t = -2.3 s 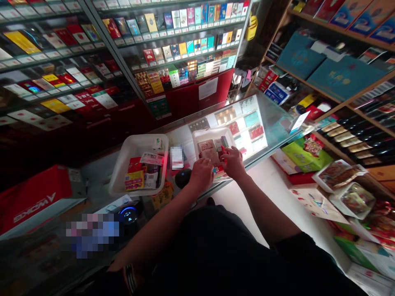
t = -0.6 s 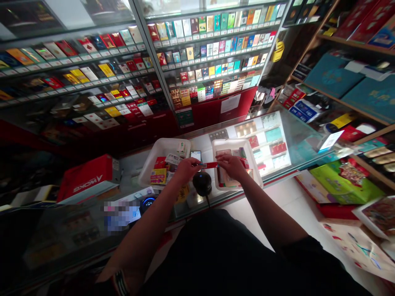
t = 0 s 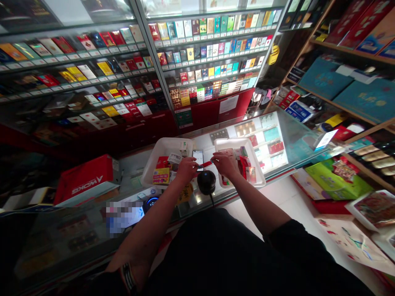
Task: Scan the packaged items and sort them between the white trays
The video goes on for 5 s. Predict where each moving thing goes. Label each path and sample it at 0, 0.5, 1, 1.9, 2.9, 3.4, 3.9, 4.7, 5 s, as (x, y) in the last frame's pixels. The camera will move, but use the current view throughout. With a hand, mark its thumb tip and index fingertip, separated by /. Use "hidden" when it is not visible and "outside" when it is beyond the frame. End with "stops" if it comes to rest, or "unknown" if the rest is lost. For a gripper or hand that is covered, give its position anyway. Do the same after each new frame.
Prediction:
short red snack stick: (206, 164) (206, 165) (204, 165) (181, 171) (177, 174) stops
long red snack stick: hidden hidden hidden hidden (222, 169) (222, 169) (228, 158) (233, 152) (229, 151)
left hand: (197, 167)/(200, 167) (197, 168)/(200, 167) (197, 168)/(199, 167) (174, 180)/(175, 179) (203, 169)/(204, 168) (221, 173)/(221, 172) (228, 172)/(228, 162) (224, 152)/(219, 154) (221, 153)/(217, 152)
right hand: (213, 160)/(210, 162) (213, 160)/(210, 162) (212, 160)/(208, 162) (182, 163)/(180, 165) (221, 155)/(218, 155) (223, 158)/(219, 158) (232, 154)/(229, 155) unknown

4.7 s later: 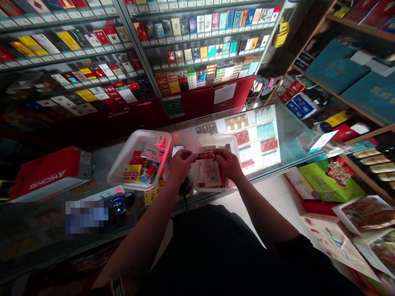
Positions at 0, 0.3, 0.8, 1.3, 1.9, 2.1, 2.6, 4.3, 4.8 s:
long red snack stick: (204, 155) (199, 154) (184, 157) (172, 160) (166, 164) (158, 165) (142, 171) stops
tan flat snack packet: (212, 172) (212, 172) (212, 172) (212, 172) (212, 172) (212, 172) (212, 172) (207, 159) (208, 158)
left hand: (196, 153)/(192, 154) (190, 155)/(189, 153) (175, 156)/(174, 155) (160, 161)/(162, 160) (153, 165)/(156, 165) (147, 168)/(149, 168) (132, 177)/(135, 175) (209, 171)/(211, 164) (211, 172)/(212, 170)

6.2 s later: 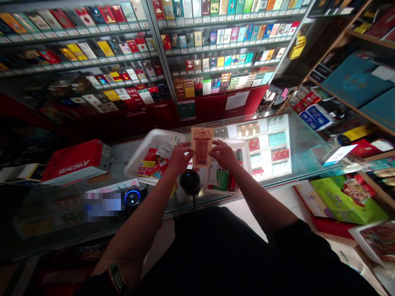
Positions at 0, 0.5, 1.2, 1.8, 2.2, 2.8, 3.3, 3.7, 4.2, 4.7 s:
tan flat snack packet: (202, 147) (190, 153) (188, 154) (183, 153) (171, 148) (148, 153) (145, 158) stops
left hand: (194, 152)/(195, 154) (182, 156)/(183, 158) (180, 157)/(181, 158) (176, 158)/(179, 159) (165, 154)/(167, 156) (136, 152)/(139, 155) (135, 156)/(137, 158) (150, 152)/(150, 152) (197, 160)/(198, 159) (237, 181)/(237, 183)
right hand: (210, 153)/(208, 154) (198, 157)/(197, 158) (196, 156)/(195, 158) (196, 160)/(193, 161) (186, 159)/(184, 162) (154, 166)/(153, 172) (145, 169)/(146, 172) (152, 168)/(153, 170) (204, 164)/(202, 166) (244, 175)/(243, 175)

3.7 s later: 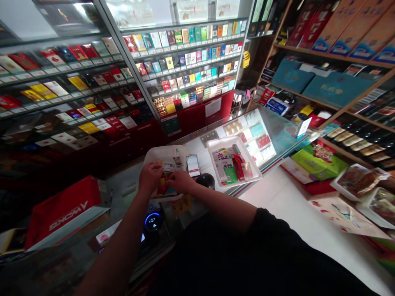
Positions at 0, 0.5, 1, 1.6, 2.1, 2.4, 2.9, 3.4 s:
small red-orange snack packet: hidden hidden (243, 164) (243, 163) (236, 160) (225, 159) (204, 156) (195, 159)
left hand: (159, 169)/(158, 169) (209, 160)/(208, 159) (245, 168)/(245, 171) (246, 168)/(244, 172) (232, 158)/(231, 161) (220, 156)/(221, 157) (201, 162)/(202, 159) (190, 165)/(191, 161)
right hand: (168, 181)/(168, 184) (215, 162)/(213, 165) (248, 162)/(246, 163) (249, 164)/(246, 164) (243, 163)/(240, 160) (229, 159)/(227, 158) (207, 164)/(206, 160) (203, 161)/(199, 167)

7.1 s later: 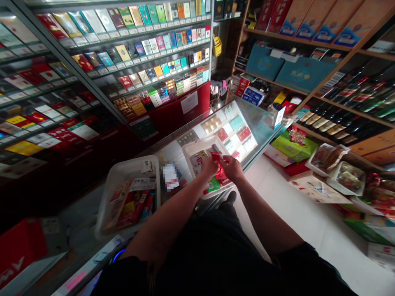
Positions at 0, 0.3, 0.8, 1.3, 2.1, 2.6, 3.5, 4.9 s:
large red snack pouch: (219, 167) (218, 161) (211, 162) (189, 159) (169, 163) (168, 169) (164, 177) (112, 202)
right hand: (221, 161)/(221, 157) (221, 155)/(217, 147) (211, 160)/(210, 159) (195, 158)/(197, 159) (182, 167)/(186, 171) (185, 171)/(185, 172) (186, 174)/(184, 176) (122, 219)/(129, 215)

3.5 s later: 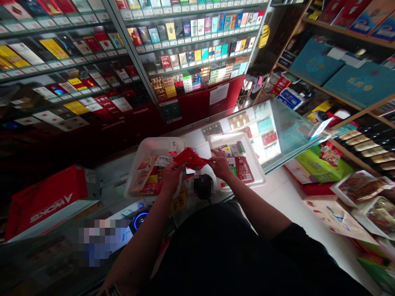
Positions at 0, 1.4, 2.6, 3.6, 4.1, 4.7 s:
large red snack pouch: (190, 160) (142, 169) stops
slim white sachet: hidden (222, 171) (222, 171) (221, 164) (221, 153) (206, 158)
left hand: (185, 164)/(185, 164) (134, 161)/(135, 164) (202, 153)/(201, 151) (217, 163)/(223, 158) (214, 158)/(213, 156) (199, 159)/(196, 160)
right hand: (208, 162)/(206, 163) (149, 185)/(154, 185) (216, 152)/(214, 155) unknown

